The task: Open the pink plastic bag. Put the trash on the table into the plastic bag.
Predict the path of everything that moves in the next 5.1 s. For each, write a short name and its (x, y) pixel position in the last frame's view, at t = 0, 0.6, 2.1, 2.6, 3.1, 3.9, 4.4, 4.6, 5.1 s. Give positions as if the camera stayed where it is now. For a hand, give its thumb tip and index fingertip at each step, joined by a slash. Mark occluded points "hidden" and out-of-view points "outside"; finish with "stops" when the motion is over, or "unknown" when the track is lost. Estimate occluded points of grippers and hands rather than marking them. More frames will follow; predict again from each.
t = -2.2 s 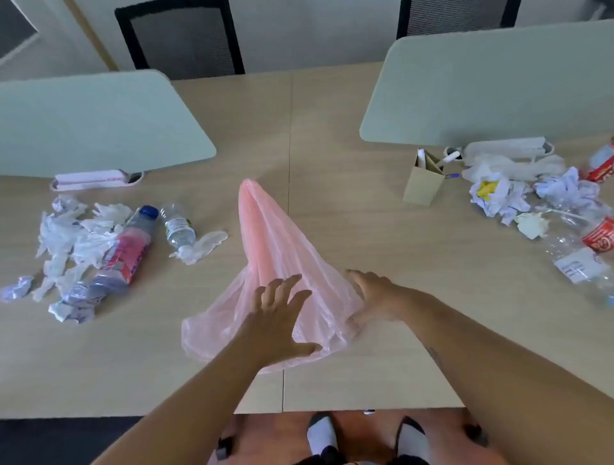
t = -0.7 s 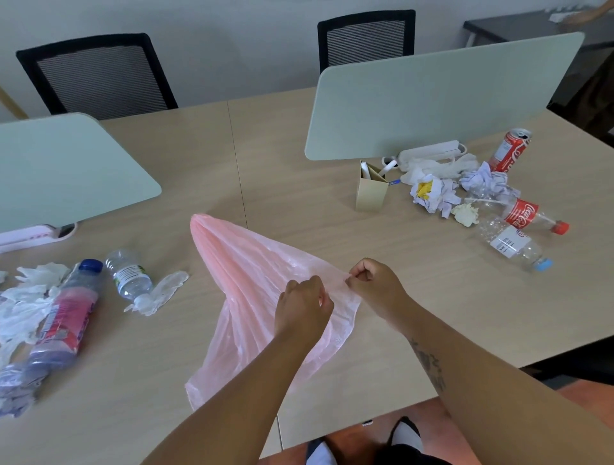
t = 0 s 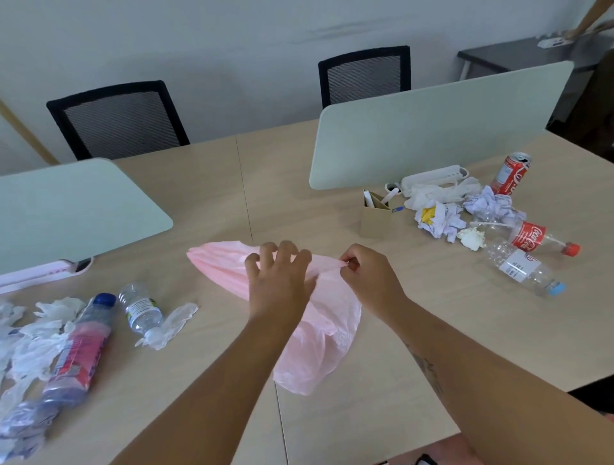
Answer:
pink plastic bag: (302, 312) (287, 279) (281, 224) (300, 247) (348, 278) (405, 259) (412, 271) (412, 267) (403, 274)
clear bottle with light blue cap: (523, 268) (523, 268) (523, 268) (523, 268) (523, 268) (505, 243) (435, 241) stops
Coca-Cola plastic bottle: (528, 237) (528, 237) (528, 237) (528, 237) (528, 237) (528, 237) (528, 237) (516, 235) (438, 249)
left hand: (310, 285)/(302, 267) (219, 238)/(228, 236) (201, 167)/(174, 155) (211, 166)/(222, 161) (349, 183)/(337, 205) (402, 181)/(404, 199) (409, 209)/(422, 212) (414, 205)/(424, 210) (401, 197)/(404, 209)
right hand: (347, 269)/(342, 267) (299, 246)/(313, 219) (374, 188)/(370, 193) (382, 174)/(377, 181) (416, 263)/(436, 221) (500, 270)/(498, 235) (454, 251)/(444, 240) (512, 242)/(521, 217) (456, 272)/(453, 235)

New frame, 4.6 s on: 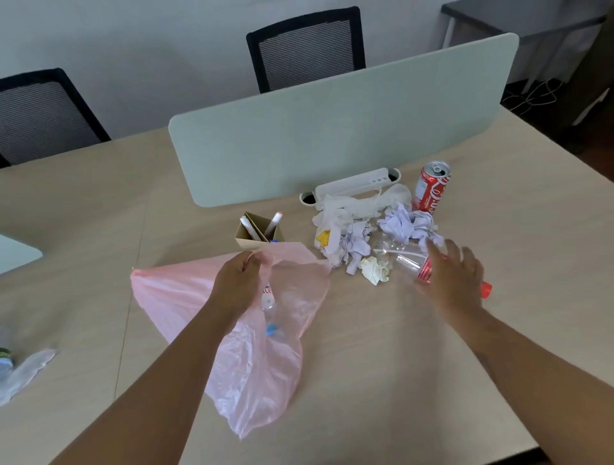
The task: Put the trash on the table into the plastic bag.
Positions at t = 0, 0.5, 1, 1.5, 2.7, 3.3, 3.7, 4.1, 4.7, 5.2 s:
pink plastic bag: (251, 331) (241, 337) (230, 325) (230, 331) (213, 344) (228, 325) (221, 333) (228, 338) (210, 323) (239, 287)
Coca-Cola plastic bottle: (422, 268) (304, 297) hidden hidden hidden hidden hidden hidden (240, 356) (240, 356)
crumpled paper with yellow patch: (343, 243) (343, 243) (343, 243) (337, 242) (273, 289) stops
pale yellow tissue ball: (375, 270) (375, 270) (375, 270) (375, 270) (375, 270) (430, 287) (436, 294) (371, 266) (243, 340) (243, 340)
left hand: (261, 251)/(274, 256) (243, 242)/(252, 254) (237, 236)/(250, 244) (230, 248)/(235, 265) (190, 256)/(195, 270) (226, 248)/(234, 260) (213, 248)/(215, 260) (189, 283)/(200, 289) (169, 264)/(172, 282) (236, 226)/(237, 244)
right hand: (413, 278)/(430, 245) (316, 329)/(325, 279) (239, 340)/(236, 299) (324, 265)/(334, 224) (312, 309)/(320, 272) (383, 274)/(392, 282) (392, 273)/(405, 269) (368, 270)/(371, 274) (287, 276)/(286, 281) (384, 241)/(404, 210)

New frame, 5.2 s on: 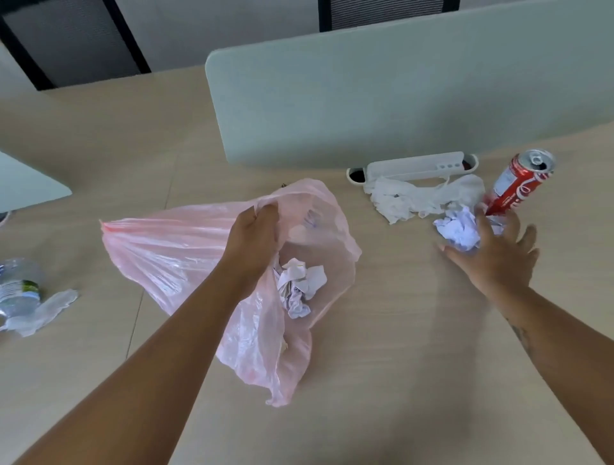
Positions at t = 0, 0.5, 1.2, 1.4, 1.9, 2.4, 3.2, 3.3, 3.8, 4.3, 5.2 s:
pink plastic bag: (264, 283) (248, 290) (237, 292) (248, 277) (249, 281) (229, 306) (248, 291) (250, 291) (248, 292) (213, 318) (175, 205)
pale yellow tissue ball: (260, 346) (260, 346) (260, 346) (260, 346) (260, 346) (260, 346) (260, 346) (260, 346) (260, 346) (260, 346) (178, 303)
crumpled bluish-white paper: (467, 228) (372, 265) (246, 263) (246, 263) (246, 263) (246, 263) (246, 263) (246, 263) (246, 263) (246, 263) hidden
long white tissue: (422, 197) (422, 197) (422, 197) (410, 193) (403, 227) (237, 292) (273, 279) (273, 279) (273, 279) (273, 279) hidden
red Coca-Cola can: (519, 181) (519, 181) (519, 181) (519, 181) (519, 181) (519, 181) (519, 181) (507, 190) (339, 295) (180, 280) hidden
left hand: (271, 207)/(269, 231) (214, 202)/(217, 227) (207, 200)/(197, 222) (223, 192)/(212, 217) (223, 200)/(217, 225) (201, 217)/(208, 236) (239, 198)/(241, 220) (239, 198)/(241, 220) (226, 197)/(234, 216) (162, 229)/(163, 245) outside
right hand: (442, 247)/(477, 213) (372, 291)/(384, 281) (359, 227)/(366, 227) (388, 202)/(421, 171) (392, 247)/(398, 249) (227, 326)/(227, 289) (491, 189)/(520, 141) (491, 186)/(511, 149) (349, 266)/(357, 254) (267, 274)/(276, 280) (371, 67)/(380, 102)

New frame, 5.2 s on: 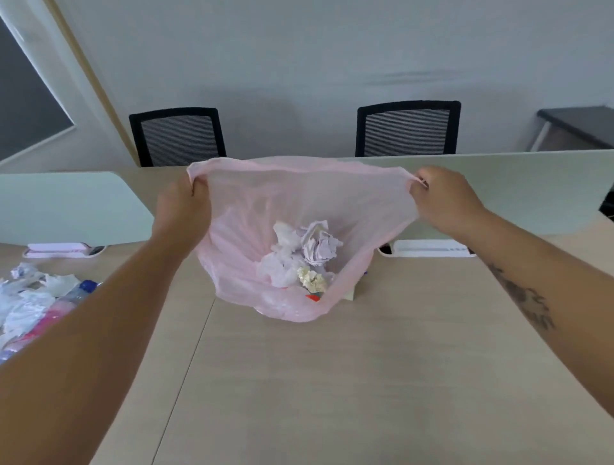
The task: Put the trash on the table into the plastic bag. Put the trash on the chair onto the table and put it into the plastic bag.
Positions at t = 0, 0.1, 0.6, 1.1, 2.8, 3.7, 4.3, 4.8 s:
pink plastic bag: (297, 235) (313, 247) (412, 308) (551, 285) (451, 336) stops
pale yellow tissue ball: (311, 280) (313, 288) (390, 362) hidden hidden hidden hidden hidden
beige pen holder with pens: (355, 288) (355, 288) (355, 288) (355, 288) (359, 245) (354, 249) stops
left hand: (193, 174)/(200, 180) (217, 180)/(229, 188) (326, 228)/(325, 246) (447, 143)/(470, 160) (355, 251)/(344, 241) outside outside outside
right hand: (416, 178)/(421, 194) (427, 194)/(436, 211) (613, 312)/(585, 304) outside (461, 457)/(492, 432) outside outside outside

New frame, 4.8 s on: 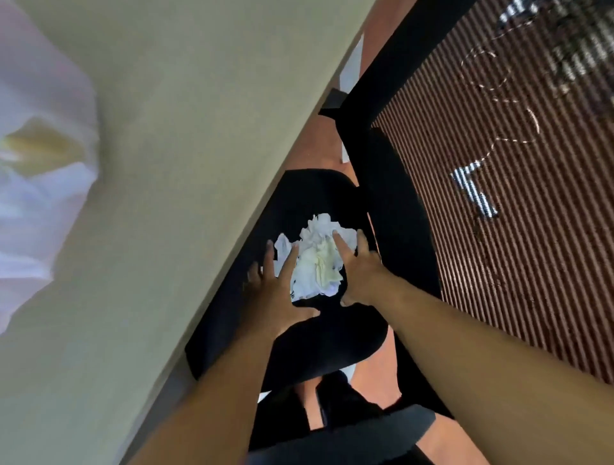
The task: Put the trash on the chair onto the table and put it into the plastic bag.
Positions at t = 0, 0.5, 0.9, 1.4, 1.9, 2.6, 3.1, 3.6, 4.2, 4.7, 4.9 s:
black mesh office chair: (403, 240) (403, 240) (403, 240) (403, 240) (403, 240) (399, 236) (425, 302) outside hidden hidden hidden
wad of white and yellow crumpled paper: (317, 257) (315, 257) (335, 278) (31, 407) outside outside outside outside outside outside outside
left hand: (319, 310)/(295, 242) (316, 287)/(306, 263) (333, 303)/(326, 275) outside/(21, 394) outside outside/(27, 456) outside outside outside outside outside
right hand: (347, 302)/(337, 229) (326, 278)/(322, 248) (343, 301)/(344, 263) (72, 437)/(52, 359) outside outside outside outside outside outside outside

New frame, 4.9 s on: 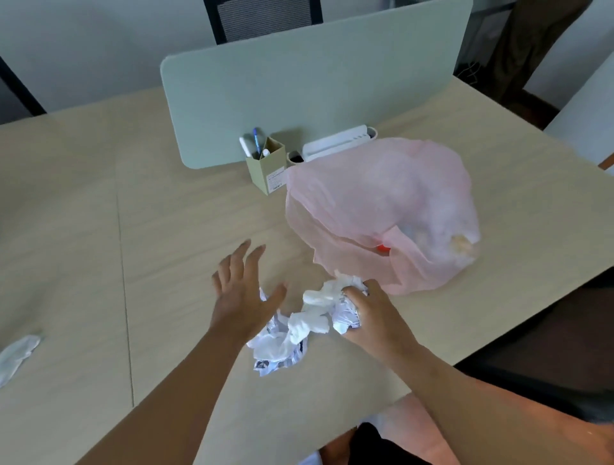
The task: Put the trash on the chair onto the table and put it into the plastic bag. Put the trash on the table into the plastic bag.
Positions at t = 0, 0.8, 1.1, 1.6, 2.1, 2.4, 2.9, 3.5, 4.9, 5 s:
pink plastic bag: (386, 211) (372, 195) (332, 198) (288, 225) (275, 225) (271, 231) (269, 225) (227, 201) (176, 311) (168, 320)
red Coca-Cola can: hidden hidden hidden hidden hidden hidden hidden (282, 201) (201, 251) (193, 251)
wad of white and yellow crumpled paper: (331, 307) (342, 213) (317, 189) (266, 233) (266, 233) (266, 233) hidden hidden (167, 306) (166, 326)
crumpled printed paper with tissue: (277, 345) (277, 345) (277, 345) (277, 345) (265, 325) (271, 363) (232, 234) (231, 214) (108, 348) (103, 354)
left hand: (284, 284)/(263, 248) (268, 123)/(272, 136) (274, 137)/(272, 133) (196, 135)/(223, 161) (185, 107)/(214, 140) (176, 126)/(200, 154) (168, 141)/(188, 162) (49, 111)/(80, 129) outside outside
right hand: (339, 329)/(341, 302) (346, 230)/(346, 202) (330, 202)/(334, 186) (277, 273)/(287, 244) (256, 358)/(252, 317) (274, 392)/(276, 377) (213, 213)/(224, 200) (331, 210)/(338, 205) (227, 209)/(230, 211) (227, 201)/(221, 206)

